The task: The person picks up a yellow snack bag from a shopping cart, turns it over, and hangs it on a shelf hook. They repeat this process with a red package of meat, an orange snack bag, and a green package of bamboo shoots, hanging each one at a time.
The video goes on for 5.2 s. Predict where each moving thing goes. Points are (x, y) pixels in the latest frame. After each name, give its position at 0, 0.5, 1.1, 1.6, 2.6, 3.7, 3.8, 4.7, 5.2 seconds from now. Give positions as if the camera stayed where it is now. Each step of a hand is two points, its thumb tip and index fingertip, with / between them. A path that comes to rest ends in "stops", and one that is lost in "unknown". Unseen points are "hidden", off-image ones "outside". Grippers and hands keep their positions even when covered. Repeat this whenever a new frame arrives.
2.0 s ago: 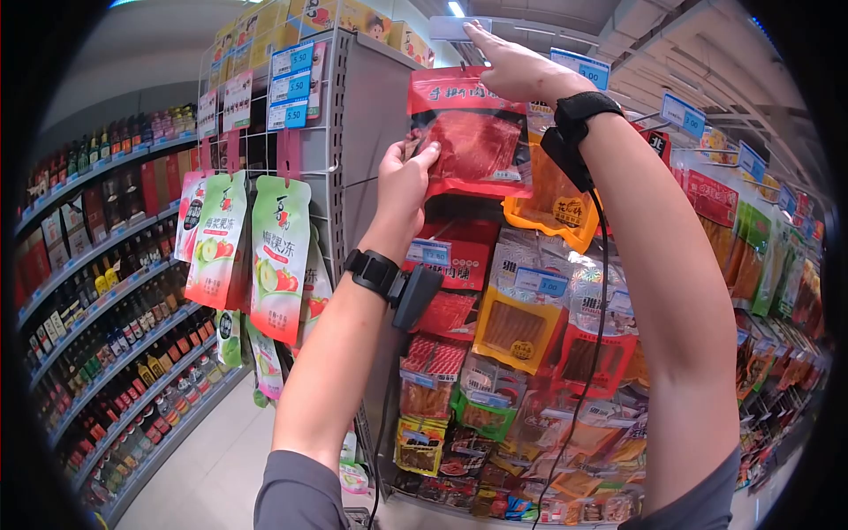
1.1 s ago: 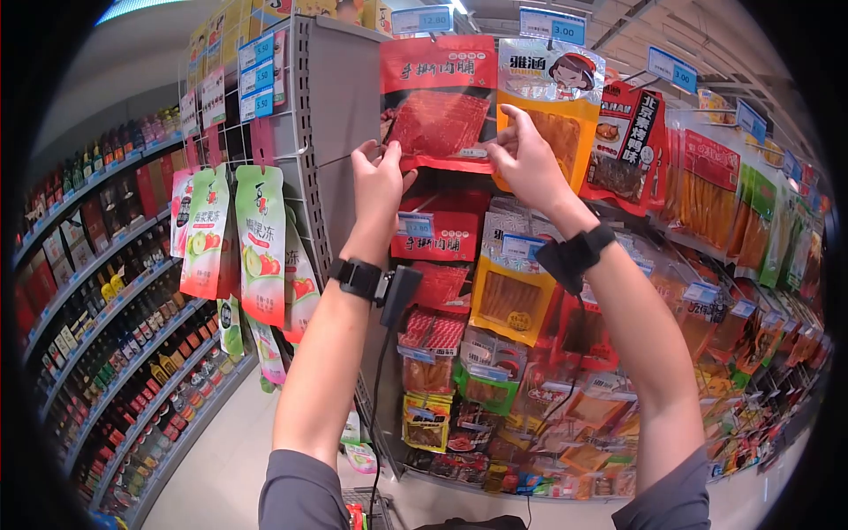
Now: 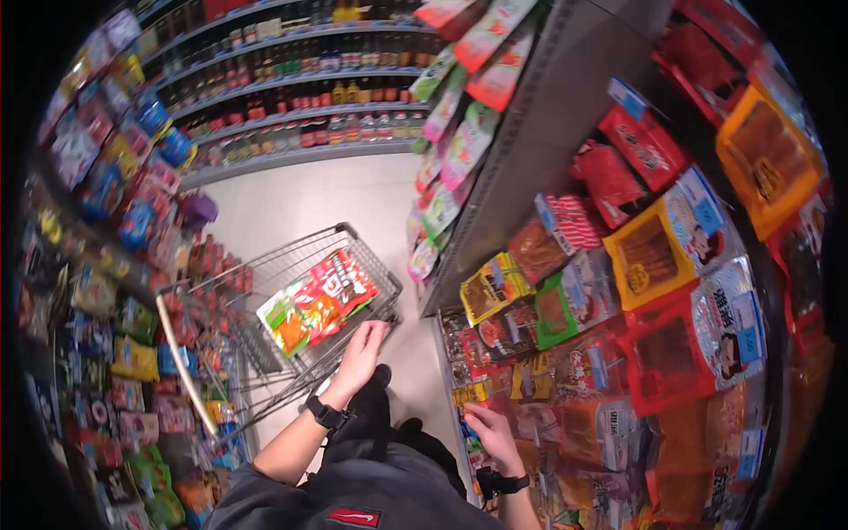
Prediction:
red roast-duck-flavor snack bag with black stripe: (347, 278) (347, 278) (347, 278) (347, 278) (343, 272) (387, 335) (425, 356) (556, 404) (565, 398)
left hand: (379, 326)/(385, 328) (286, 355)/(293, 354) (247, 332)/(254, 333) (306, 289)/(308, 293) (328, 293)/(327, 298) (362, 358)/(369, 349) (398, 378)/(405, 369) (525, 426)/(536, 408) (528, 383)/(541, 356)
right hand: (468, 417)/(468, 405) (319, 406)/(315, 395) (282, 339)/(284, 333) (327, 285)/(328, 289) (347, 281)/(348, 281) (388, 379)/(388, 360) (421, 401)/(424, 381) (541, 441)/(549, 427) (544, 425)/(549, 418)

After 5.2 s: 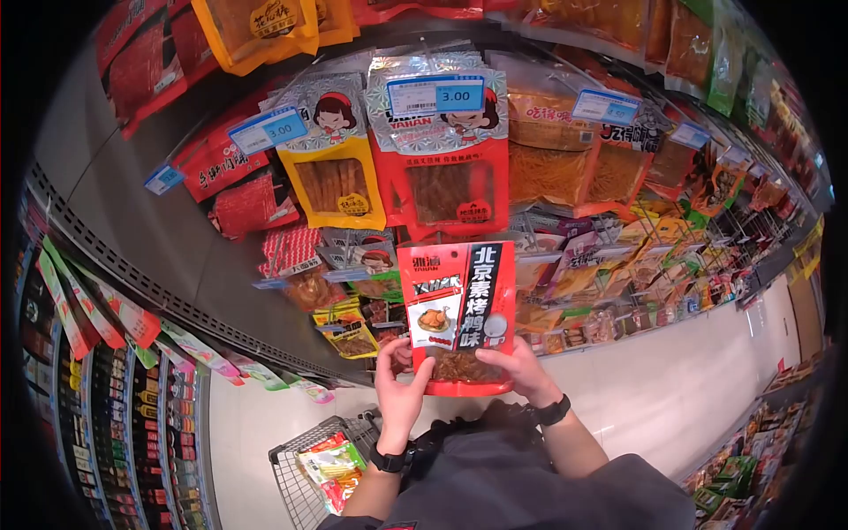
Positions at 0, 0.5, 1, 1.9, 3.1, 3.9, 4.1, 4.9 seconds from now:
red roast-duck-flavor snack bag with black stripe: (458, 318) (450, 344) (423, 365) (439, 369) (441, 358) (449, 370) (441, 390) (449, 388)
left hand: (431, 361)/(406, 341) (434, 389)/(429, 365) (423, 403)/(439, 381) (430, 404)/(426, 378) (431, 401)/(433, 385) (440, 403)/(434, 386) (429, 396)/(425, 383) (413, 391)/(418, 380)
right hand: (481, 351)/(476, 340) (491, 370)/(470, 358) (477, 408)/(459, 392) (466, 409)/(463, 387) (476, 405)/(480, 376) (476, 401)/(477, 384) (475, 398)/(473, 382) (482, 399)/(479, 383)

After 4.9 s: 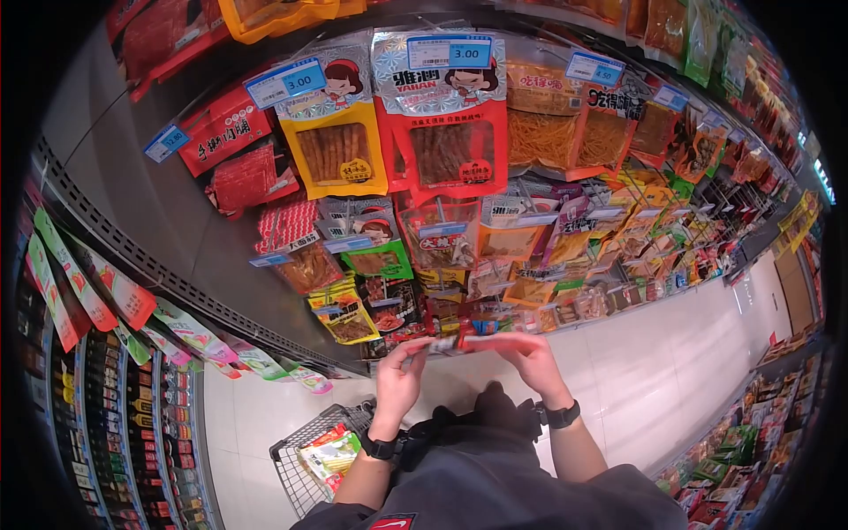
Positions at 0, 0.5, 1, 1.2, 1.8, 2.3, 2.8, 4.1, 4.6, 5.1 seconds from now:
red roast-duck-flavor snack bag with black stripe: (464, 344) (469, 336) (470, 338) (468, 336) (464, 339) (465, 303) (467, 236) outside outside outside
left hand: (424, 355)/(429, 343) (427, 361)/(435, 338) (412, 362)/(434, 339) (406, 360)/(425, 344) (394, 340)/(429, 341) (441, 350)/(435, 318) (461, 302)/(456, 281) outside outside outside
right hand: (496, 355)/(491, 340) (514, 342)/(509, 328) (527, 331)/(506, 332) (532, 335)/(509, 332) (524, 333)/(506, 338) (511, 333)/(504, 318) (541, 265)/(533, 246) unknown

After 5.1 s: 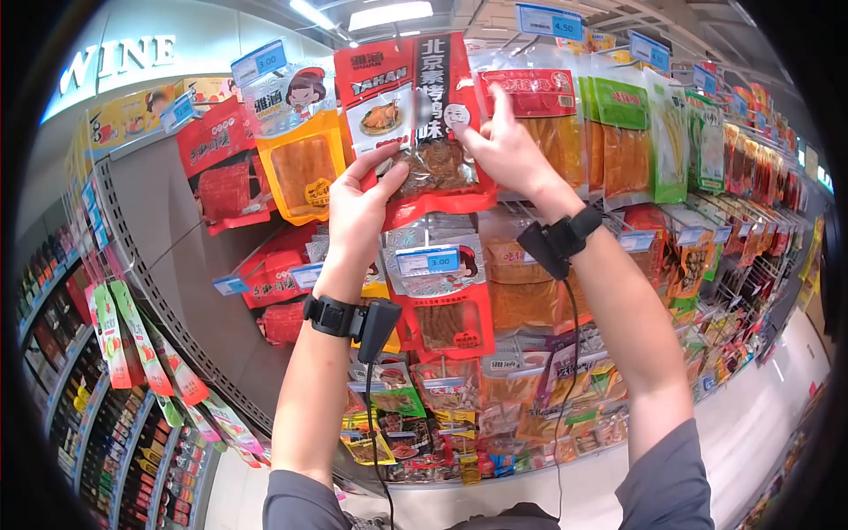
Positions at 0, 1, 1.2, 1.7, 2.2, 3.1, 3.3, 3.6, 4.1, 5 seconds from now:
left hand: (405, 169)/(399, 148) (411, 403)/(407, 395) (423, 470)/(418, 466) outside outside outside outside outside outside outside
right hand: (461, 121)/(488, 84) (524, 409)/(523, 392) (505, 458)/(500, 447) outside outside outside outside outside outside outside

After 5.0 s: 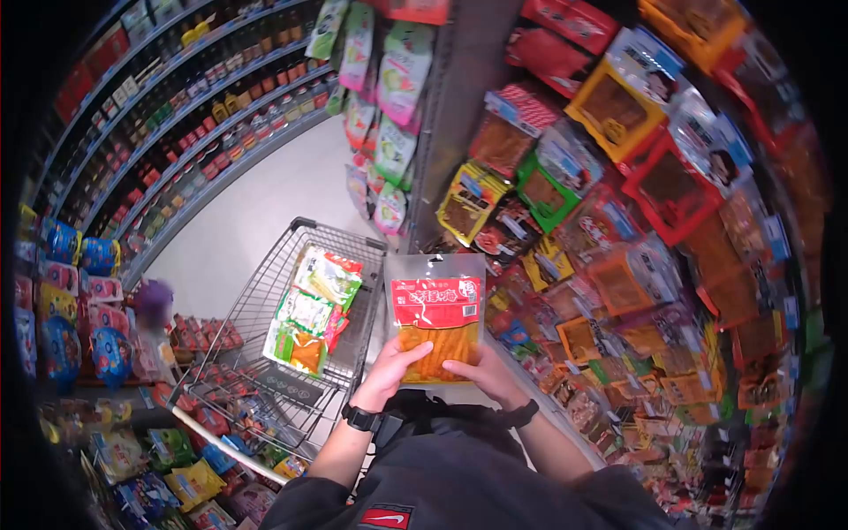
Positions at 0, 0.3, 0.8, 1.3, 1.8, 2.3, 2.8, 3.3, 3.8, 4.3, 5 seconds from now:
clear bag of orange snack sticks with red label: (436, 319) (539, 356) (618, 377) (644, 346) (646, 319) (650, 335) (658, 345) (677, 343) (660, 333) (661, 355) (650, 350)
left hand: (429, 345)/(431, 332) (537, 397)/(533, 366) (603, 413)/(608, 389) (607, 360)/(614, 346) (628, 389)/(636, 349) (637, 376)/(638, 356) (643, 380)/(649, 343) (644, 397)/(658, 358) (645, 392)/(645, 345) (633, 370)/(641, 359) (631, 378)/(635, 367)
right hand: (447, 364)/(444, 354) (542, 407)/(539, 391) (611, 428)/(614, 409) (630, 392)/(632, 374) (642, 402)/(647, 371) (645, 406)/(651, 382) (645, 407)/(652, 381) (652, 400)/(664, 378) (652, 413)/(661, 386) (649, 410)/(655, 393) (648, 406)/(650, 390)

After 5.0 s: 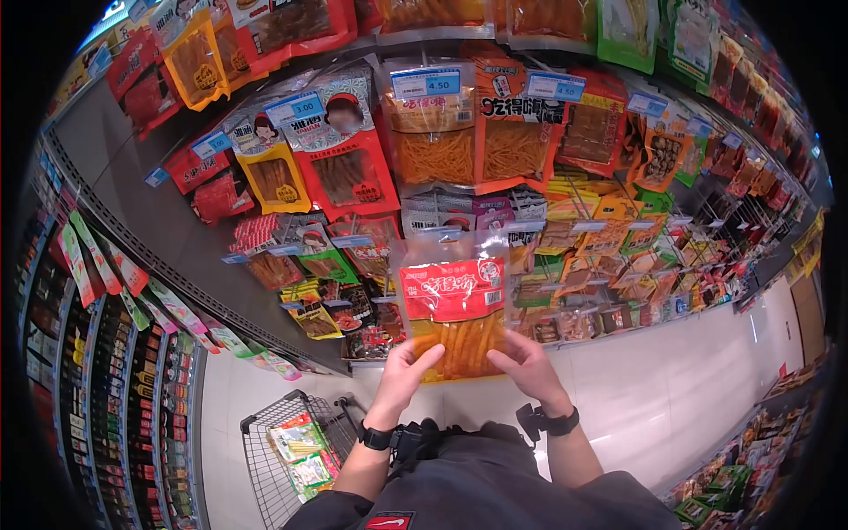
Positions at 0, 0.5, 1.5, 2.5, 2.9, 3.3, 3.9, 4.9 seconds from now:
clear bag of orange snack sticks with red label: (453, 306) (456, 349) (447, 320) (451, 340) (408, 304) (394, 283) (370, 106) outside
left hand: (444, 354)/(447, 337) (429, 353)/(437, 334) (409, 337)/(387, 306) (391, 330)/(417, 333) (385, 351)/(391, 331) (369, 336)/(365, 312) (352, 188)/(334, 156) outside
right hand: (491, 353)/(488, 334) (488, 352)/(485, 336) (492, 341)/(490, 308) (506, 332)/(486, 327) (453, 345)/(454, 321) (435, 336)/(436, 316) (443, 56)/outside unknown

